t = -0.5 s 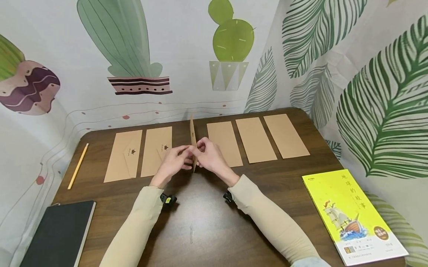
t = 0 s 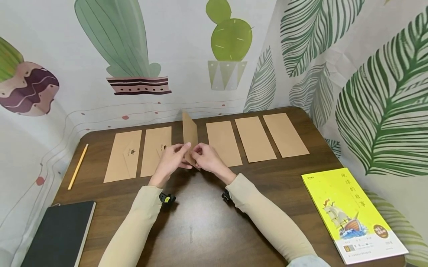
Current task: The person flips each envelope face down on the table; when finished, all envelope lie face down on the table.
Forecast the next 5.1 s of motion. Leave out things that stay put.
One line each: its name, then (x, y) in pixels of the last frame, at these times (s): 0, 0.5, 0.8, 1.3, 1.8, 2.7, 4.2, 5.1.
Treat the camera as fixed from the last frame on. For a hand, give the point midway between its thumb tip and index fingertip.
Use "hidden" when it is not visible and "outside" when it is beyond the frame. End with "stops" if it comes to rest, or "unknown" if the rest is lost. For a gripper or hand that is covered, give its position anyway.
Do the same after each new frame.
brown kraft envelope: (190, 138) (186, 141) (186, 142) (187, 146) (190, 147) stops
left hand: (190, 146) (182, 149) (180, 152) (179, 157) (182, 163) (181, 166) (147, 167) (145, 164)
right hand: (192, 153) (196, 156) (197, 156) (199, 157) (201, 160) (203, 161) (164, 166) (168, 162)

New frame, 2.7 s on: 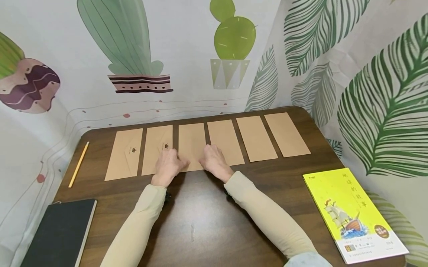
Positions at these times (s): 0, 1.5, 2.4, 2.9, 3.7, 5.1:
left hand: (183, 165) (149, 166) (147, 162) (148, 161) (150, 158) (156, 148)
right hand: (204, 160) (165, 165) (170, 161) (172, 161) (172, 152) (155, 153)

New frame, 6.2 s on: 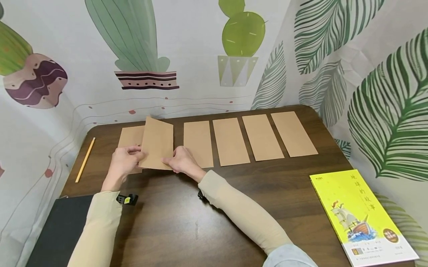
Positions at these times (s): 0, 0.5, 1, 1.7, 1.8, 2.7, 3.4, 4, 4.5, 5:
left hand: (146, 151) (150, 157) (153, 159) (153, 161) (153, 161) (125, 151) (115, 165) (116, 166) (115, 164) (115, 159)
right hand: (167, 162) (171, 162) (172, 163) (173, 163) (173, 163) (150, 165) (131, 167) (133, 165) (134, 165) (138, 164)

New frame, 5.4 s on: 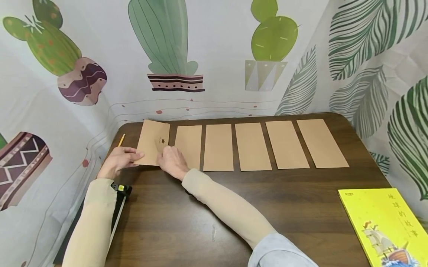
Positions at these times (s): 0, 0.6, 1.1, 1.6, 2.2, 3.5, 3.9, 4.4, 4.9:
left hand: (142, 153) (142, 156) (148, 154) (153, 148) (150, 147) (137, 152) (138, 157) (140, 160) (142, 161)
right hand: (162, 159) (162, 159) (159, 154) (155, 149) (150, 153) (158, 154) (162, 153) (161, 161) (160, 161)

